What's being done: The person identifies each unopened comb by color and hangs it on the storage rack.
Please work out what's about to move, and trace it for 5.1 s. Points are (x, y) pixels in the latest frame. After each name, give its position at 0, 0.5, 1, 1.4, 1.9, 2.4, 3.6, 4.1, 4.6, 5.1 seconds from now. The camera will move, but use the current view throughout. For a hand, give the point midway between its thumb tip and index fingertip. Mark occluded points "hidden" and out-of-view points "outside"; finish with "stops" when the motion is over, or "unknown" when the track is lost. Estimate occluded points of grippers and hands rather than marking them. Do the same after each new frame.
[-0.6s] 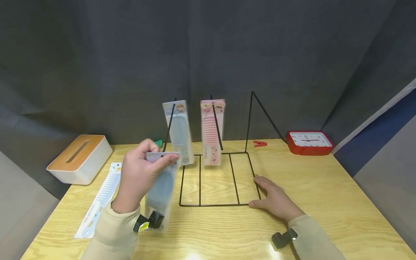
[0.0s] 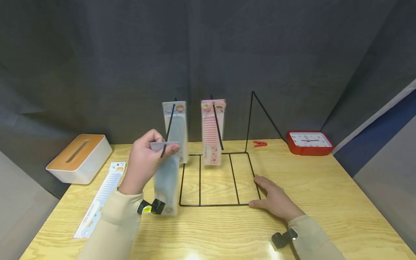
packaged blue fine-tooth comb: (166, 178) (175, 148) (172, 130) (181, 132) stops
packaged pale blue wide-tooth comb: (102, 197) (102, 197) (102, 197) (102, 197) (102, 197) (118, 189) (150, 187) (157, 193) (167, 185) (171, 168)
left hand: (176, 148) (182, 120) (173, 121) (151, 139) (129, 160) (125, 165) (146, 161) (160, 165) (169, 154) (176, 135)

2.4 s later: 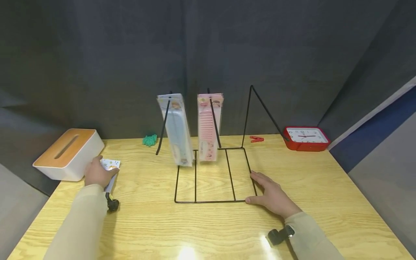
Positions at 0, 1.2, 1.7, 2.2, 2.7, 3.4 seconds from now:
packaged pale blue wide-tooth comb: (107, 191) (130, 211) (149, 198) (158, 189) (163, 170) (180, 137)
left hand: (118, 162) (139, 158) (154, 163) (164, 152) (171, 131) (174, 117)

